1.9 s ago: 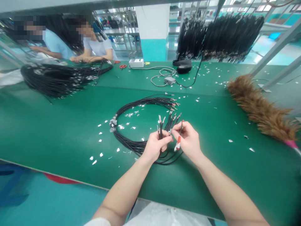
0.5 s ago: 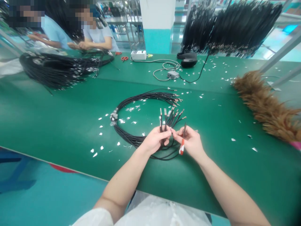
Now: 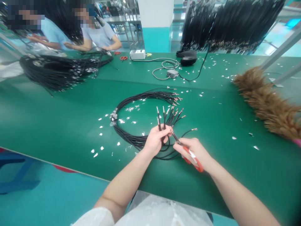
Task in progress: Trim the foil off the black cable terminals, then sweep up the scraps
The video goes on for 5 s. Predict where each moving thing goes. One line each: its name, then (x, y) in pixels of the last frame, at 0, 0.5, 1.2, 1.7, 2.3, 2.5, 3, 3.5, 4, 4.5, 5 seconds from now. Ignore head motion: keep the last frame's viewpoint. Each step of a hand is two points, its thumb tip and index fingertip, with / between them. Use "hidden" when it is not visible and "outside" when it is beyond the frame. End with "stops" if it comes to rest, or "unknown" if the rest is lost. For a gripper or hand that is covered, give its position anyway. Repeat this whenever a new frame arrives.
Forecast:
red-handled scissors: (186, 151) (186, 152) (203, 133) (196, 128) (195, 133) (192, 133) (184, 135) (186, 136) (185, 143) (186, 143) (194, 137)
left hand: (170, 129)/(170, 131) (172, 131)/(171, 132) (175, 133)/(178, 129) (169, 129)/(172, 126) (180, 137)/(179, 136) (181, 138)/(179, 142) (175, 132)/(171, 134) (175, 133)/(172, 135) (172, 129)/(172, 134) (175, 133)/(175, 137) (173, 133)/(171, 136)
right hand: (173, 146)/(180, 154) (174, 146)/(182, 156) (188, 130)/(194, 121) (185, 123)/(192, 119) (183, 132)/(186, 126) (180, 134)/(182, 128) (175, 131)/(180, 123) (177, 129)/(181, 125) (177, 139)/(180, 136) (177, 139)/(180, 137) (182, 132)/(184, 127)

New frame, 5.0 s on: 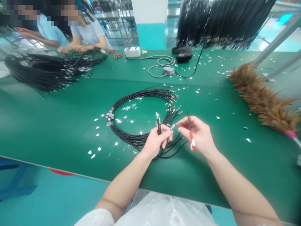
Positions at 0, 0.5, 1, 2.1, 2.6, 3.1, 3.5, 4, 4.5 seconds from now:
red-handled scissors: (191, 133) (181, 135) (177, 136) (188, 128) (179, 142) (182, 139) (200, 134) (181, 143) (183, 145)
bundle of black cables with foil terminals: (137, 141) (137, 142) (137, 141) (130, 139) (137, 141) (138, 140) (138, 141) (133, 141) (134, 141)
left hand: (170, 130)/(169, 134) (172, 134)/(172, 139) (173, 132)/(169, 134) (151, 119)/(152, 126) (168, 125)/(167, 127) (175, 131)/(173, 135) (168, 126)/(167, 130) (162, 126)/(162, 129) (164, 129)/(162, 132)
right hand: (179, 129)/(181, 124) (173, 128)/(174, 126) (173, 130)/(172, 128) (180, 123)/(186, 122) (167, 136)/(173, 133) (175, 134)/(179, 131) (188, 127)/(187, 127) (170, 140)/(173, 147) (170, 141)/(172, 148)

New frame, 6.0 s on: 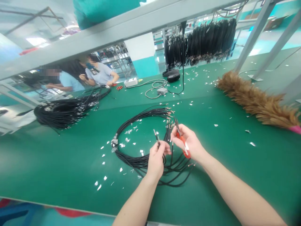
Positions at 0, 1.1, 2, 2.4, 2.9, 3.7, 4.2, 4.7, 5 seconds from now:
red-handled scissors: (182, 137) (176, 143) (179, 142) (179, 146) (180, 143) (180, 149) (181, 145) stops
left hand: (164, 141)/(167, 147) (171, 146)/(167, 148) (171, 147)/(168, 148) (172, 148)/(168, 149) (171, 148)/(169, 146) (163, 143)/(165, 144) (161, 142)/(163, 143) (171, 147)/(171, 149) (171, 148)/(172, 149)
right hand: (171, 139)/(174, 134) (165, 142)/(171, 137) (168, 141)/(173, 137) (169, 142)/(172, 140) (169, 142)/(174, 138) (171, 146)/(176, 145) (174, 143)/(178, 143) (171, 142)/(174, 139) (171, 140)/(175, 138)

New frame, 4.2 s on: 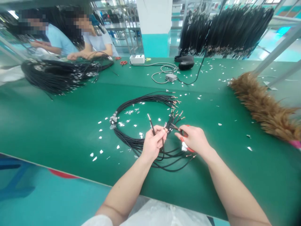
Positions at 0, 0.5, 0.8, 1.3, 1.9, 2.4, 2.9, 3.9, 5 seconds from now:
red-handled scissors: (183, 137) (186, 137) (185, 135) (184, 140) (180, 148) (181, 145) (185, 148) (185, 147) (185, 129)
left hand: (166, 130)/(166, 131) (175, 137)/(173, 138) (175, 137)/(175, 139) (176, 138)/(173, 140) (168, 130)/(167, 130) (170, 132)/(170, 137) (164, 132)/(163, 136) (166, 133)/(165, 136) (175, 136)/(173, 136)
right hand: (177, 134)/(180, 134) (176, 132)/(180, 130) (177, 130)/(181, 129) (179, 133)/(180, 133) (168, 143)/(175, 142) (172, 138)/(177, 139) (171, 144)/(177, 151) (173, 142)/(177, 149) (175, 128)/(179, 122)

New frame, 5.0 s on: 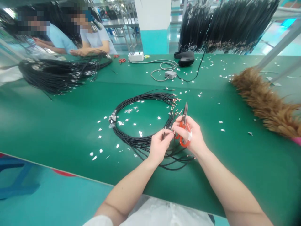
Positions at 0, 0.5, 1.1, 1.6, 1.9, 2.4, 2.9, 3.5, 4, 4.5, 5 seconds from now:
red-handled scissors: (184, 127) (186, 127) (186, 128) (189, 130) (189, 131) (185, 137) (187, 145) (188, 133) stops
left hand: (175, 135)/(173, 134) (178, 138)/(175, 139) (176, 137)/(170, 137) (176, 136)/(173, 138) (176, 139)/(176, 141) (172, 135)/(166, 135) (176, 138)/(169, 138) (174, 137)/(167, 138) (176, 137)/(170, 139) (175, 136)/(168, 137) (174, 135)/(167, 136)
right hand: (174, 127)/(179, 121) (177, 128)/(180, 122) (176, 129)/(179, 122) (177, 129)/(182, 124) (177, 131)/(181, 126) (174, 139)/(179, 134) (178, 147)/(184, 141) (176, 131)/(180, 129) stops

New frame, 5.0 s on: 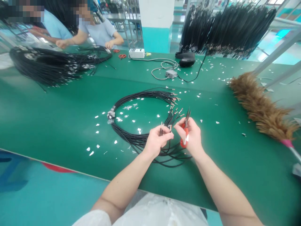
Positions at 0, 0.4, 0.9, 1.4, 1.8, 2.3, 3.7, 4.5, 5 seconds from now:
red-handled scissors: (186, 131) (178, 137) (179, 134) (183, 146) (184, 146) (185, 128) (181, 134) (179, 141) (181, 139)
left hand: (173, 133)/(167, 134) (167, 127)/(165, 124) (165, 126)/(164, 130) (165, 125)/(165, 129) (166, 127)/(167, 131) (176, 133)/(172, 131) (170, 132)/(168, 134) (167, 129)/(165, 131) (164, 128)/(161, 130)
right hand: (175, 127)/(179, 127) (165, 135)/(172, 134) (169, 132)/(174, 131) (169, 142)/(176, 149) (176, 137)/(175, 147) (173, 125)/(179, 121) (172, 127)/(176, 126) (170, 137)/(176, 136) (171, 136)/(176, 134)

